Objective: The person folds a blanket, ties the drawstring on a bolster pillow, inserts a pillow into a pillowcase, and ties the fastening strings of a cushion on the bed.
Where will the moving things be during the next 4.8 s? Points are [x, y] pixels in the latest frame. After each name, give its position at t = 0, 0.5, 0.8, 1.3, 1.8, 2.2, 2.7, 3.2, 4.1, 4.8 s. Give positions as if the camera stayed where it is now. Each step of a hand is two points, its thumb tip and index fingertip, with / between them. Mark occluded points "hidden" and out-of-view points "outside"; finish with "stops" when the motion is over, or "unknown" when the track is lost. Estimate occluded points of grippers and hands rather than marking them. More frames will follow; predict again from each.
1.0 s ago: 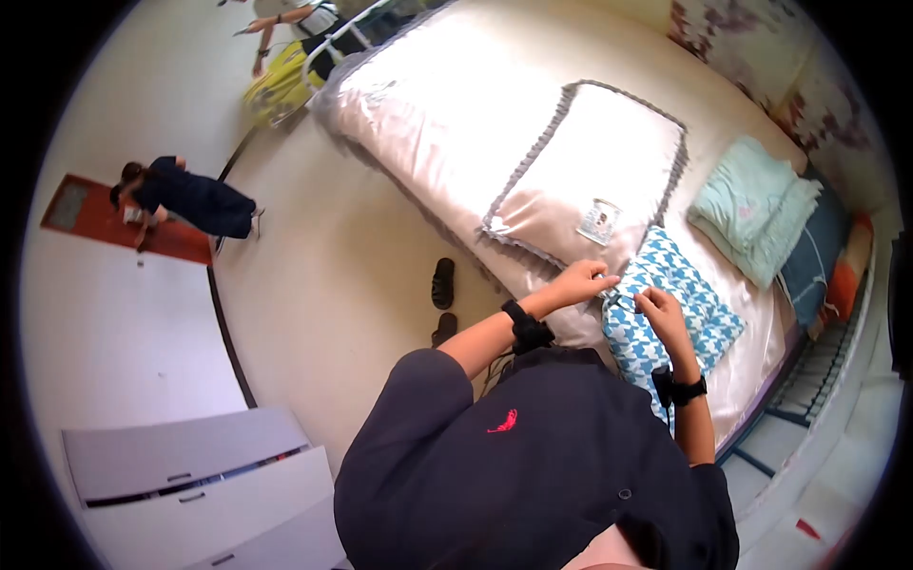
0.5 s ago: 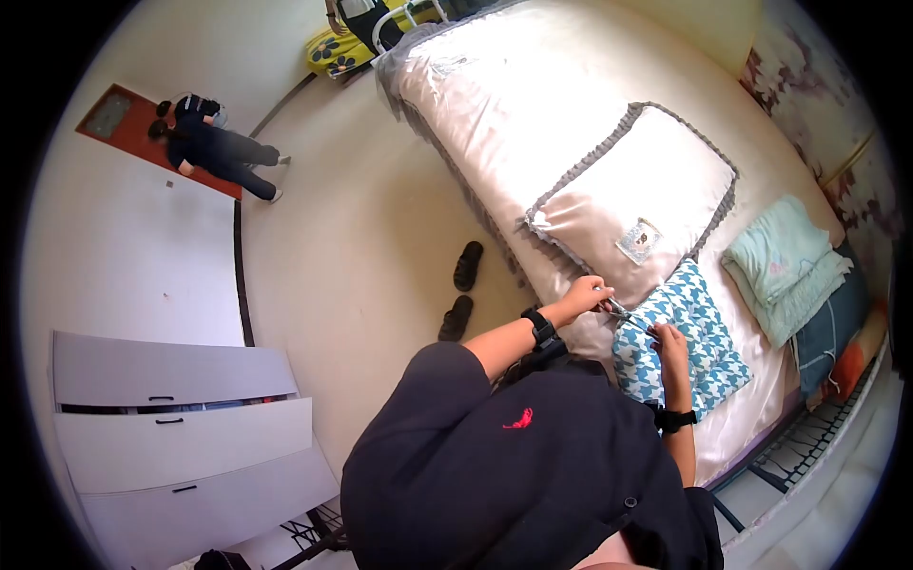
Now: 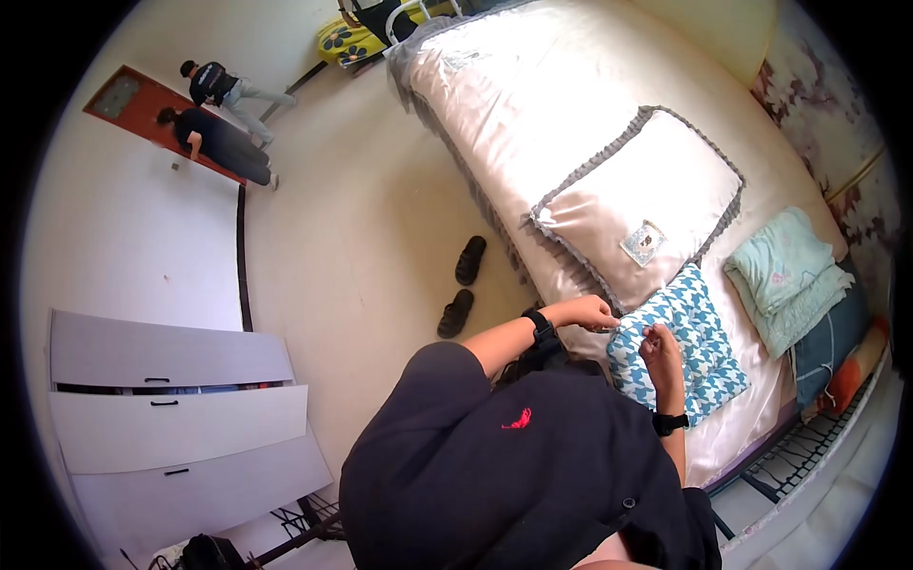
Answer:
left hand: [620, 320]/[605, 326] [605, 307]/[599, 312] [602, 303]/[598, 309] [629, 321]/[641, 307] [624, 334]/[641, 326] [622, 323]/[624, 320] [617, 313]/[617, 319] [625, 312]/[627, 320] [617, 325]/[609, 320] [595, 308]/[598, 299]
right hand: [659, 325]/[653, 331] [653, 332]/[651, 338] [661, 335]/[658, 340] [638, 326]/[635, 317] [626, 327]/[627, 335] [631, 328]/[627, 334] [639, 323]/[632, 327] [656, 305]/[646, 310] [673, 307]/[672, 312] [685, 410]/[690, 412]

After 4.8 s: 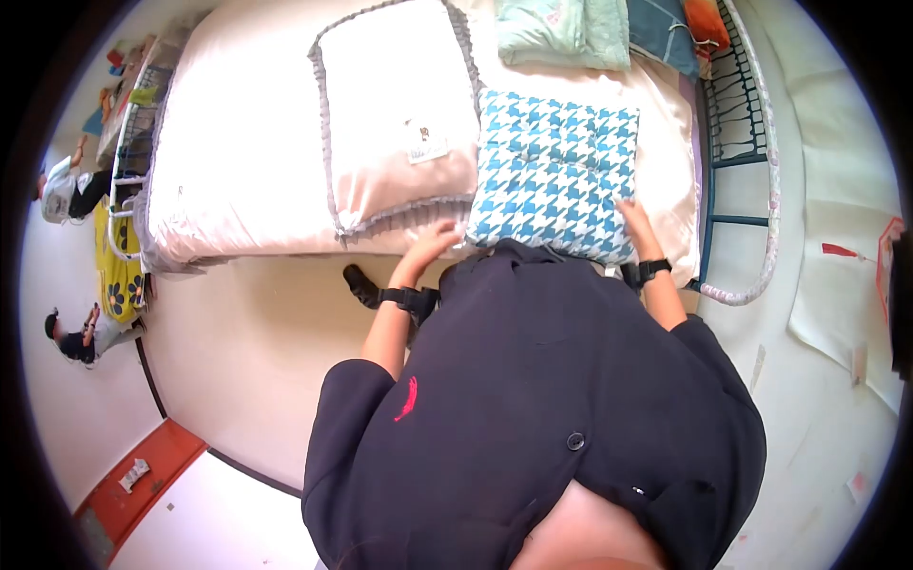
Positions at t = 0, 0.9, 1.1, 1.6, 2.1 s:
blue and white houndstooth cushion: [553, 172] [554, 164] [553, 165] [553, 164] [572, 135]
left hand: [452, 227]/[448, 215] [470, 227]/[467, 234] [467, 224]/[469, 233] [467, 222]/[464, 232] [459, 233]/[459, 232]
right hand: [615, 191]/[620, 185] [598, 232]/[627, 232] [598, 231]/[620, 233] [600, 232]/[622, 224] [634, 171]/[647, 152]

